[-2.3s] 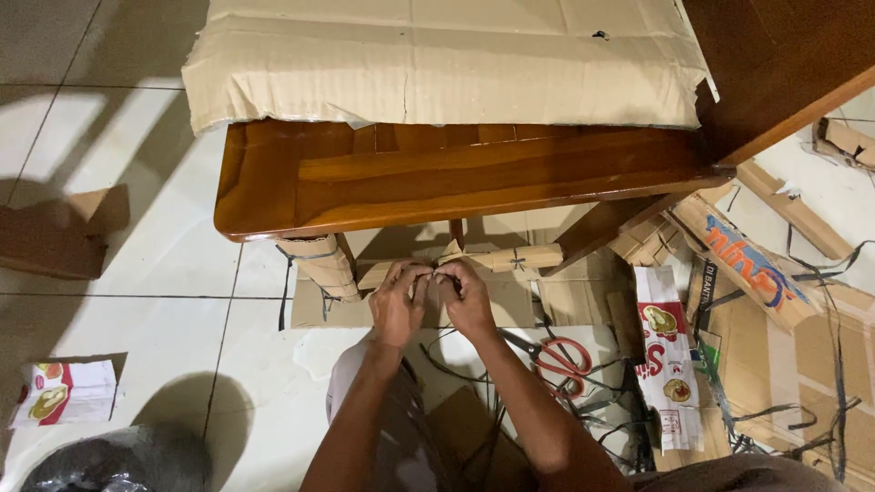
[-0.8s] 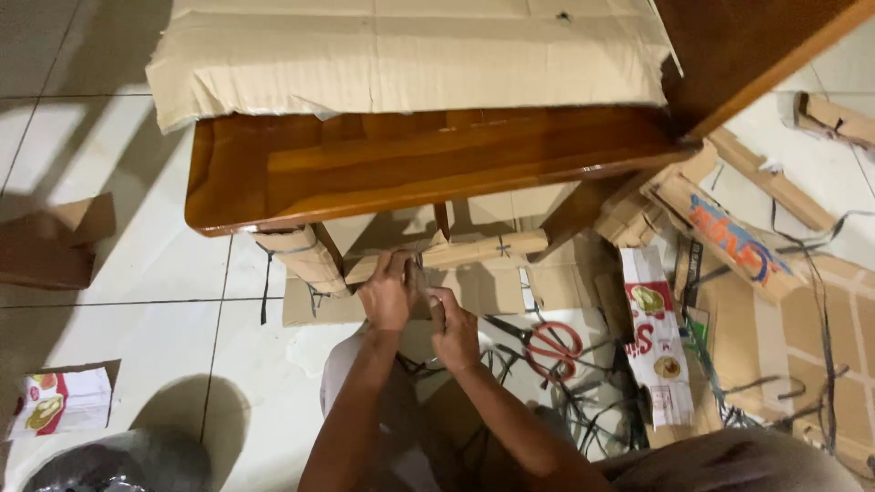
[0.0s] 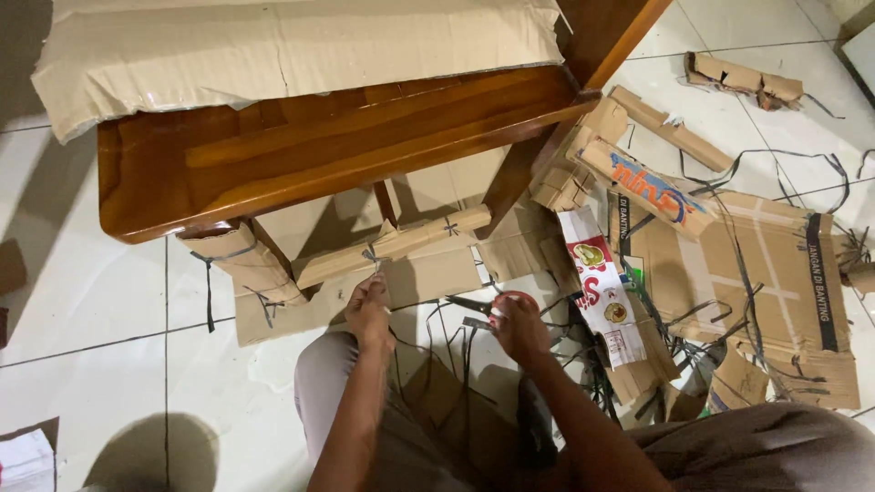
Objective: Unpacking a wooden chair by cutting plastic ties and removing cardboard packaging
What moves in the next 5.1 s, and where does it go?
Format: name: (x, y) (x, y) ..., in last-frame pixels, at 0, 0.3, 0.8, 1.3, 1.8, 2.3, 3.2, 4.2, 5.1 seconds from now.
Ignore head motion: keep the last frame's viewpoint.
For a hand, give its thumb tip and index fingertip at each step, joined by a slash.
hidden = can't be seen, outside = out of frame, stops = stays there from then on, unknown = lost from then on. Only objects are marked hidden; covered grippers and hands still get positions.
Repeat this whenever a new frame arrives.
red-handled scissors: (495, 310) (496, 315) (483, 328) (452, 335) (414, 317) (414, 311) (418, 308) (440, 326) (471, 333)
black plastic tie: (377, 271) (377, 270) (374, 272) (376, 273) (374, 274) (371, 273) (371, 275) (366, 282) (351, 343)
left hand: (377, 278)/(379, 275) (373, 276)/(377, 273) (374, 284)/(379, 276) (371, 281)/(375, 277) (369, 282)/(375, 278) (368, 279)/(375, 276) (366, 279)/(371, 274) (360, 285)/(364, 280) (320, 322)/(323, 315)
right hand: (490, 325)/(499, 309) (503, 339)/(512, 313) (487, 349)/(498, 326) (439, 329)/(440, 317) (414, 323)/(416, 323) (416, 314)/(421, 317) (415, 312)/(423, 313) (451, 337)/(450, 322) (370, 348)/(364, 346)

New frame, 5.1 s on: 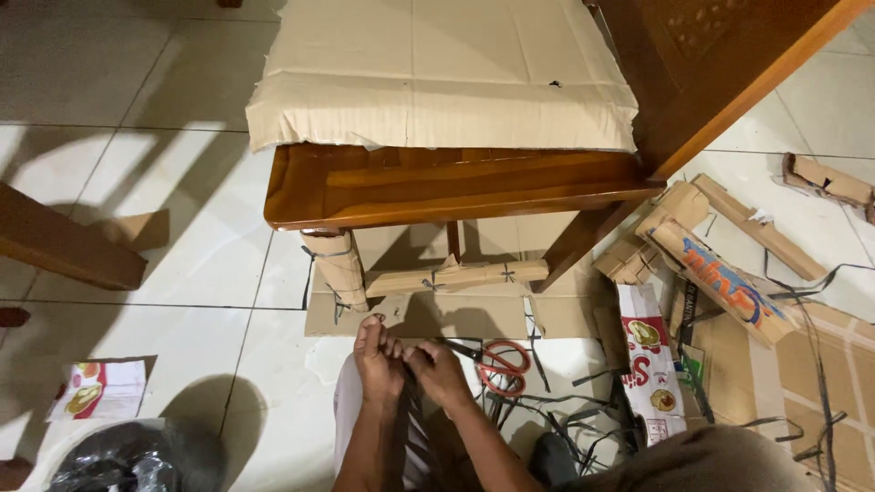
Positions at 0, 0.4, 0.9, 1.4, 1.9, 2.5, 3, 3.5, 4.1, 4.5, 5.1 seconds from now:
wooden chair: (465, 157) (465, 157) (465, 157) (465, 157) (463, 160) (437, 135) (445, 145) (460, 153) stops
cardboard piece with red and white print: (652, 362) (652, 362) (652, 362) (652, 362) (652, 362) (652, 362) (652, 362) (652, 362) (652, 362) (695, 355) (608, 373)
black plastic tie: (396, 348) hidden hidden hidden hidden hidden hidden (519, 328) (574, 393) (582, 399) (599, 390)
left hand: (375, 323)/(379, 318) (347, 348)/(350, 345) (345, 346)/(352, 345) (384, 306)/(354, 297) (385, 270)/(328, 268) (341, 216)/(302, 206) (377, 258)/(353, 234) (527, 362)/(534, 364) (532, 393)/(538, 392) (534, 393)/(541, 388) (559, 398)/(556, 364)
right hand: (412, 356)/(406, 354) (403, 387)/(402, 385) (435, 401)/(440, 401) (643, 250)/(655, 234) (597, 209)/(620, 196) (566, 234)/(585, 208) (560, 257)/(579, 226) (551, 366)/(541, 354) (606, 418)/(609, 416) (646, 368)/(652, 361) (638, 398)/(634, 397)

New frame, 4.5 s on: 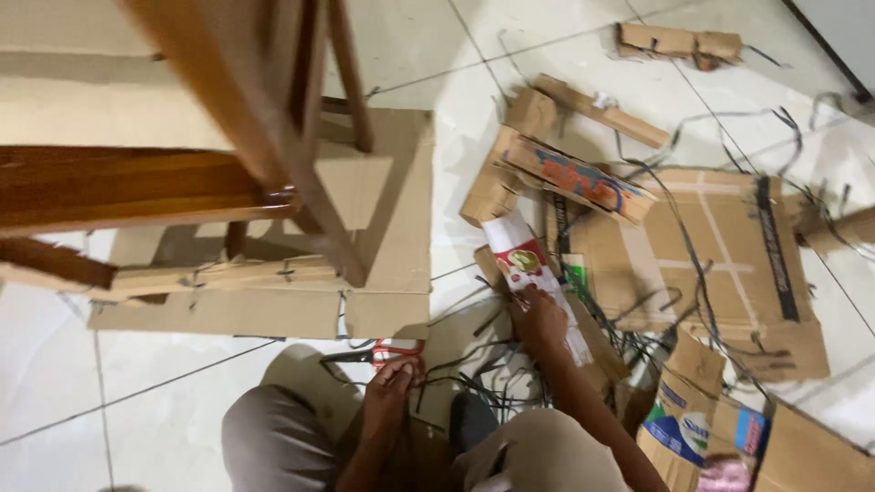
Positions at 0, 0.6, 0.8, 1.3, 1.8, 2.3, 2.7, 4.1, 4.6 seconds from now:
cardboard piece with red and white print: (533, 284) (278, 458) (254, 479) (229, 444) (194, 436) (178, 439) (217, 407) outside (271, 326)
black plastic tie: (458, 359) (442, 357) (420, 359) (413, 317) (385, 297) (345, 282) (353, 333) (422, 303) (414, 304)
left hand: (407, 371)/(417, 362) (409, 379)/(408, 339) (405, 382)/(394, 352) (322, 358)/(324, 343) (321, 345)/(325, 328) (313, 345)/(316, 330) (300, 351)/(298, 339) (296, 358)/(226, 348) (364, 279)/(297, 253)
right hand: (512, 305)/(519, 294) (473, 355)/(468, 357) (445, 365)/(439, 364) (458, 328)/(456, 326) (421, 301)/(434, 282) (395, 260)/(386, 227) (376, 356)/(381, 312) (457, 309)/(454, 282) (443, 303)/(432, 279)

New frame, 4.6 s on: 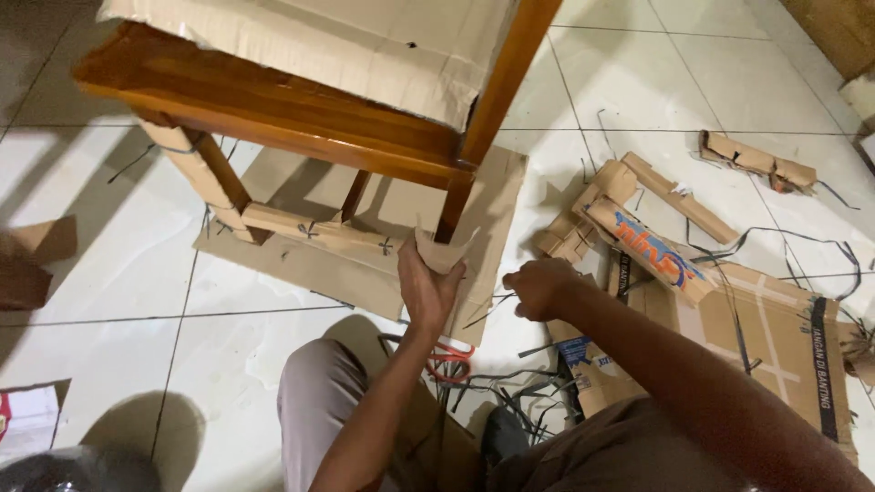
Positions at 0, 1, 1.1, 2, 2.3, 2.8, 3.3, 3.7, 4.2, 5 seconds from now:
cardboard piece with red and white print: (442, 254) (452, 230) (450, 230) (456, 226) (454, 227) (437, 248) (438, 243) (437, 236) (449, 228) (449, 237)
black plastic tie: (492, 306) (484, 242) (476, 239) (455, 266) (457, 257) (498, 243) (544, 192) (468, 206) hidden hidden
left hand: (465, 267)/(417, 231) (462, 239)/(430, 229) (452, 241)/(430, 229) (447, 235)/(441, 209) (452, 243)/(446, 217) (459, 247)/(450, 230) (461, 249)/(448, 226) (453, 240)/(445, 220) (452, 243)/(448, 214) (461, 256)/(463, 243)
right hand: (521, 310)/(512, 289) (464, 246)/(488, 209) (455, 233)/(485, 200) (440, 221)/(459, 200) (438, 208)/(456, 190) (504, 247)/(495, 227) (544, 205)/(548, 207) (471, 211)/(460, 206) (413, 223)/(471, 192) (426, 229)/(448, 209)

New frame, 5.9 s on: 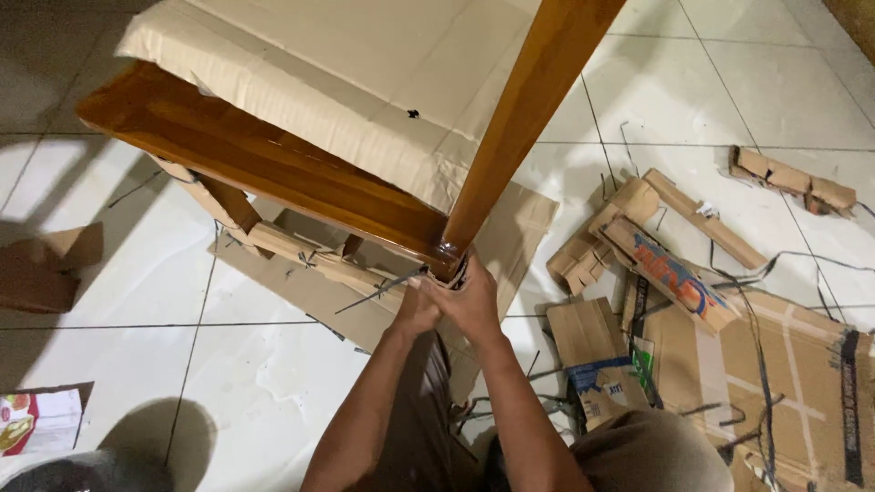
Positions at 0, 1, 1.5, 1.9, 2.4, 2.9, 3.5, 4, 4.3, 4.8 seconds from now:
black plastic tie: (376, 294) (382, 283) (374, 289) (378, 285) (394, 297) (407, 332) (451, 299) (446, 301) (444, 302) (431, 306)
left hand: (466, 306)/(468, 285) (462, 302)/(468, 284) (455, 301)/(460, 283) (446, 301)/(447, 259) (406, 288)/(406, 279) (421, 300)/(432, 305) (434, 301)/(438, 304) (447, 308)/(451, 307) (444, 313)/(447, 313) (423, 322)/(436, 318)
right hand: (414, 281)/(441, 252) (417, 270)/(447, 252) (406, 284)/(442, 260) (412, 282)/(443, 256) (415, 279)/(449, 259) (412, 288)/(453, 269) (468, 325)/(459, 308) (448, 347)/(440, 334) (464, 308)/(456, 302) (438, 300)/(436, 305)

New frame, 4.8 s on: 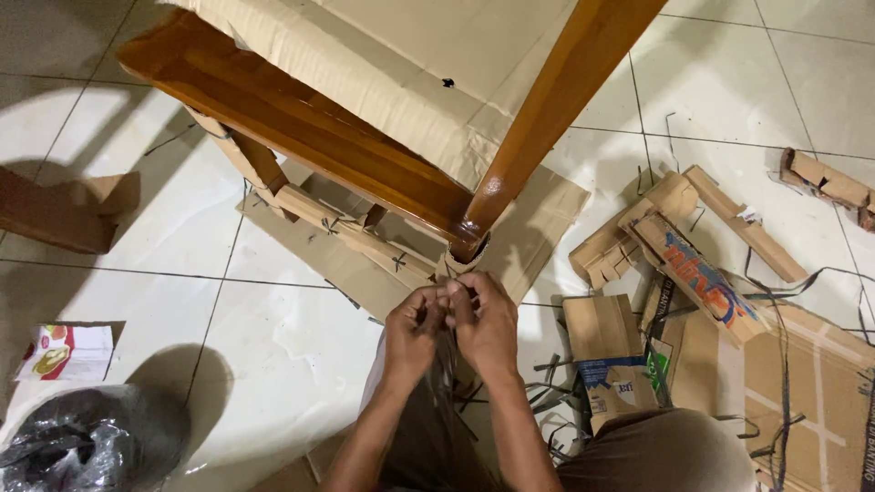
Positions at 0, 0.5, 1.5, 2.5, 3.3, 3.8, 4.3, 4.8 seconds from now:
black plastic tie: (450, 287) (452, 288) (457, 285) (454, 289) (453, 283) (460, 269) (466, 265) (469, 267)
left hand: (441, 302)/(454, 299) (447, 288)/(454, 291) (452, 292)/(453, 296) (450, 294)/(454, 306) (413, 273)/(420, 298) (396, 263)/(411, 278) (422, 237)/(432, 258) (452, 271)/(453, 270)
right hand: (457, 282)/(454, 286) (460, 307)/(457, 315) (467, 279)/(479, 291) (457, 284)/(467, 301) (510, 255)/(495, 264) (494, 236)/(500, 261) (498, 227)/(500, 244) (497, 231)/(499, 245)

